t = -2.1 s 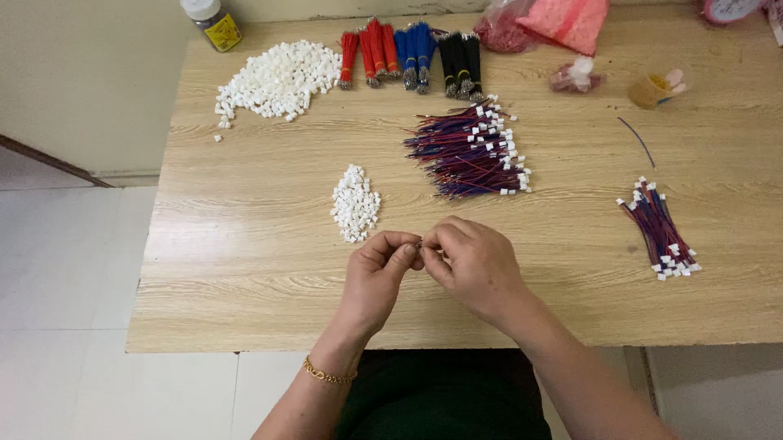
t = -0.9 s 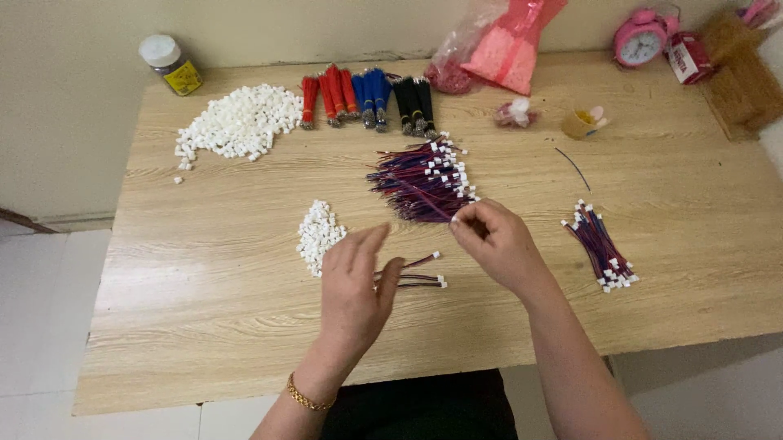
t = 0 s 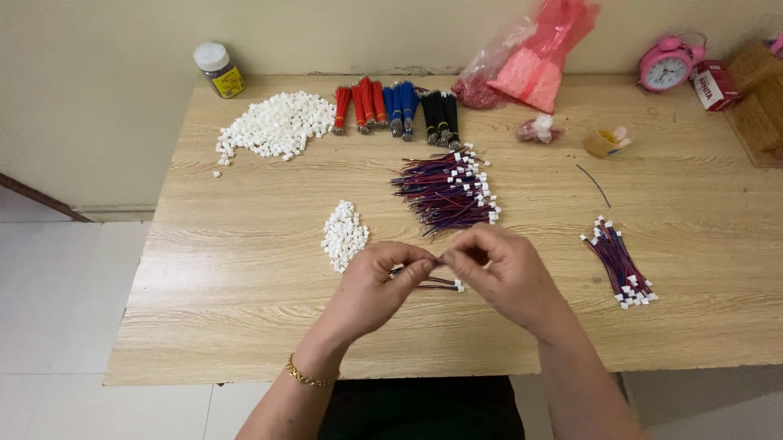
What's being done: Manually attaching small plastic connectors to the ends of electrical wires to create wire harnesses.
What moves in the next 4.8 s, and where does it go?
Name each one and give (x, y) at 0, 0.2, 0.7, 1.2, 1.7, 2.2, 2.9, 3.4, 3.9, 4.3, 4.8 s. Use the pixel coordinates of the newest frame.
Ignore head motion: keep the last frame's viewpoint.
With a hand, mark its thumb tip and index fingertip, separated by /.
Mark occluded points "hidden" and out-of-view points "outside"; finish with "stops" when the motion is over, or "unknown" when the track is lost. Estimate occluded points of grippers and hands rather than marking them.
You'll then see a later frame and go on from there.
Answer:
red and blue wire harness: (439, 260) (445, 245) (418, 262) (414, 257) (413, 253) (414, 256) (416, 250) (420, 254) (418, 258) stops
left hand: (432, 263)/(439, 265) (399, 256)/(405, 258) (418, 269)/(419, 271) (398, 256)/(408, 256) (401, 260)/(401, 258) (349, 219)/(348, 211) (366, 238)/(363, 230) (369, 225)/(368, 220) (399, 250)/(410, 244) (394, 247)/(402, 245) (393, 251)/(403, 249)
right hand: (446, 255)/(447, 258) (494, 235)/(494, 238) (423, 261)/(420, 265) (426, 260)/(425, 265) (422, 255)/(418, 244) (419, 264)/(417, 264) (423, 258)/(419, 258) (424, 260)/(422, 260) (422, 261)/(419, 265) (426, 264)/(426, 270) (424, 263)/(422, 272)

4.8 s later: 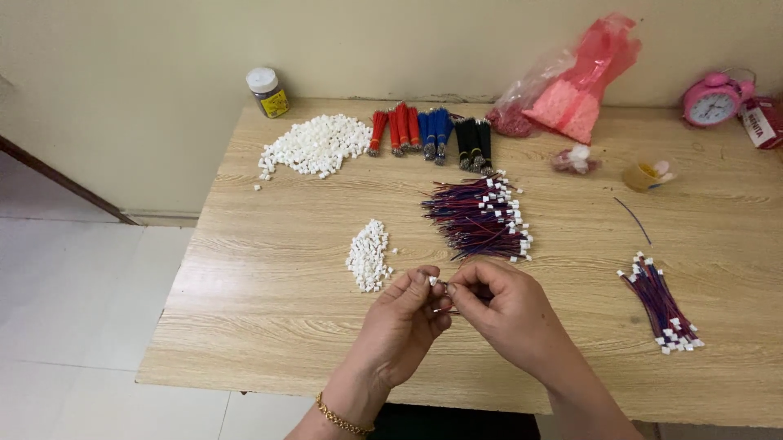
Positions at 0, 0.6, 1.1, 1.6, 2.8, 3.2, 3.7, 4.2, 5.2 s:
right hand: (455, 289)/(452, 297) (458, 293)/(455, 301) (453, 293)/(452, 300) (450, 294)/(453, 298) (452, 289)/(455, 294) (450, 287)/(451, 291) (453, 280)/(443, 277) (449, 282)/(452, 286) (457, 278)/(459, 287)

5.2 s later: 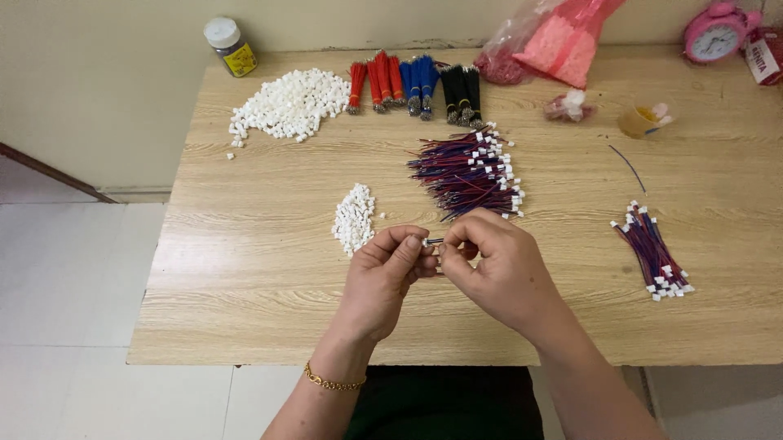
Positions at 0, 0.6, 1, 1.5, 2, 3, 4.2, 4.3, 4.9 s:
red and blue wire harness: hidden hidden hidden (474, 176) (476, 174) (465, 214) (433, 229) stops
left hand: (415, 238)/(425, 233) (415, 249)/(417, 243) (401, 261)/(401, 254) (405, 260)/(408, 254) (417, 233)/(414, 213) (448, 225)/(458, 217) (417, 230)/(425, 227) (429, 236)/(428, 229) (423, 238)/(425, 232)
right hand: (445, 244)/(448, 253) (437, 251)/(439, 243) (504, 222)/(512, 212) (498, 180)/(487, 175) (501, 177)/(502, 171) (481, 214)/(475, 205) (444, 235)/(441, 239) (444, 234)/(441, 242) (443, 234)/(437, 216)

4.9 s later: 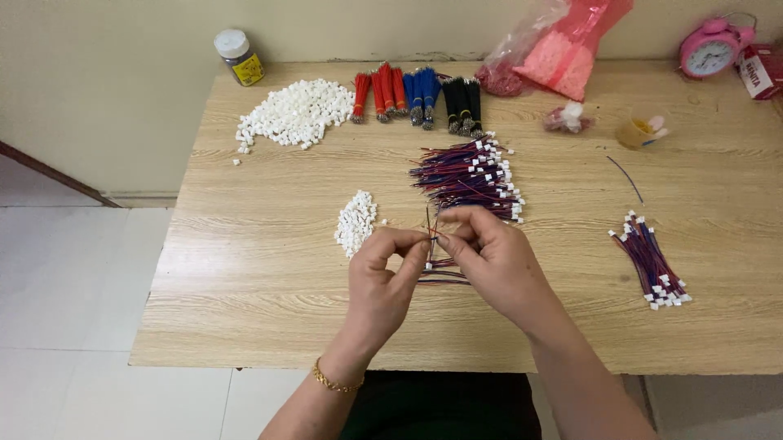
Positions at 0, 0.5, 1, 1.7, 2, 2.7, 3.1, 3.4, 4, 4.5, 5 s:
red and blue wire harness: (436, 235) (428, 241) (426, 242) (430, 241) (436, 248) (436, 260) stops
small white plastic connector: hidden hidden hidden hidden hidden hidden hidden (413, 246) (422, 258) stops
left hand: (425, 241)/(427, 236) (415, 242)/(424, 238) (415, 239)/(419, 240) (412, 236)/(421, 241) (381, 228)/(387, 232) (370, 260)/(363, 255) (389, 257)/(386, 253) (405, 242)/(416, 235) (412, 254)/(426, 250) stops
right hand: (445, 238)/(439, 220) (435, 245)/(436, 245) (436, 244)/(437, 248) (438, 246)/(437, 254) (440, 254)/(441, 258) (445, 266)/(442, 269) (445, 266)/(442, 269) (444, 267)/(444, 271) (444, 264)/(447, 271) stops

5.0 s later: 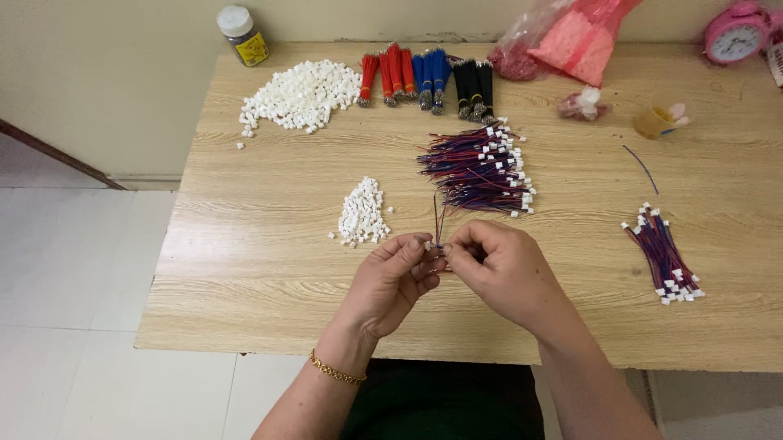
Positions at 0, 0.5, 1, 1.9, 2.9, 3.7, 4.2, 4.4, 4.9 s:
red and blue wire harness: (439, 247) (437, 249) (426, 239) (431, 239) (431, 246) (431, 274) (451, 284) stops
red and blue wire harness: (438, 224) (438, 224) (438, 224) (438, 224) (438, 224) (434, 225) (454, 229) (462, 246) (461, 235)
small white plastic connector: (428, 246) (432, 246) (418, 237) (421, 239) (425, 245) hidden hidden hidden (414, 279)
left hand: (418, 242)/(429, 239) (425, 242)/(431, 243) (408, 232)/(415, 229) (412, 236)/(420, 231) (419, 242)/(425, 237) (418, 275)/(419, 271) (451, 242)/(455, 208) (459, 248)/(461, 241) (437, 238)/(445, 243)
right hand: (449, 251)/(454, 258) (443, 252)/(447, 259) (434, 252)/(426, 248) (440, 242)/(446, 248) (433, 243)/(442, 248) (434, 253)/(449, 254) (465, 243)/(472, 240) (470, 253)/(470, 247) (490, 230)/(487, 229)

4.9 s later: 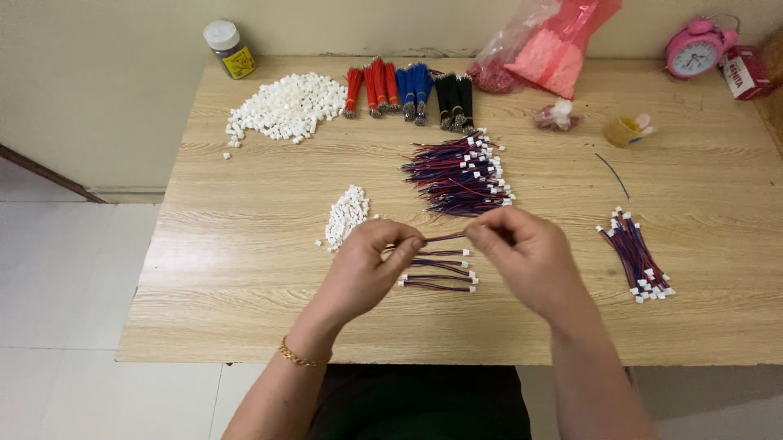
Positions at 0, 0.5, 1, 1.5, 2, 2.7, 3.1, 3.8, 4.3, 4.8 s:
red and blue wire harness: (444, 237) (442, 242) (455, 238) (451, 239) (427, 239) (422, 252) (426, 247) (424, 244) (420, 259) (422, 260)
small white plastic connector: (318, 242) (318, 242) (318, 242) (318, 242) (318, 242) (318, 242) hidden hidden (409, 259) (409, 259)
left hand: (420, 240)/(428, 245) (433, 245)/(438, 225) (420, 243)/(428, 242) (420, 246)/(425, 250) (403, 235)/(417, 240) (420, 252)/(420, 251) (332, 244)/(328, 228) (314, 245)/(307, 243) (405, 265)/(409, 252) (402, 260)/(411, 251)
right hand: (471, 231)/(468, 230) (475, 236)/(473, 233) (491, 230)/(488, 226) (466, 234)/(465, 215) (442, 243)/(438, 247) (434, 252)/(426, 248) (434, 256)/(433, 255) (429, 248)/(429, 248) (425, 267)/(430, 269) (430, 269)/(433, 272)

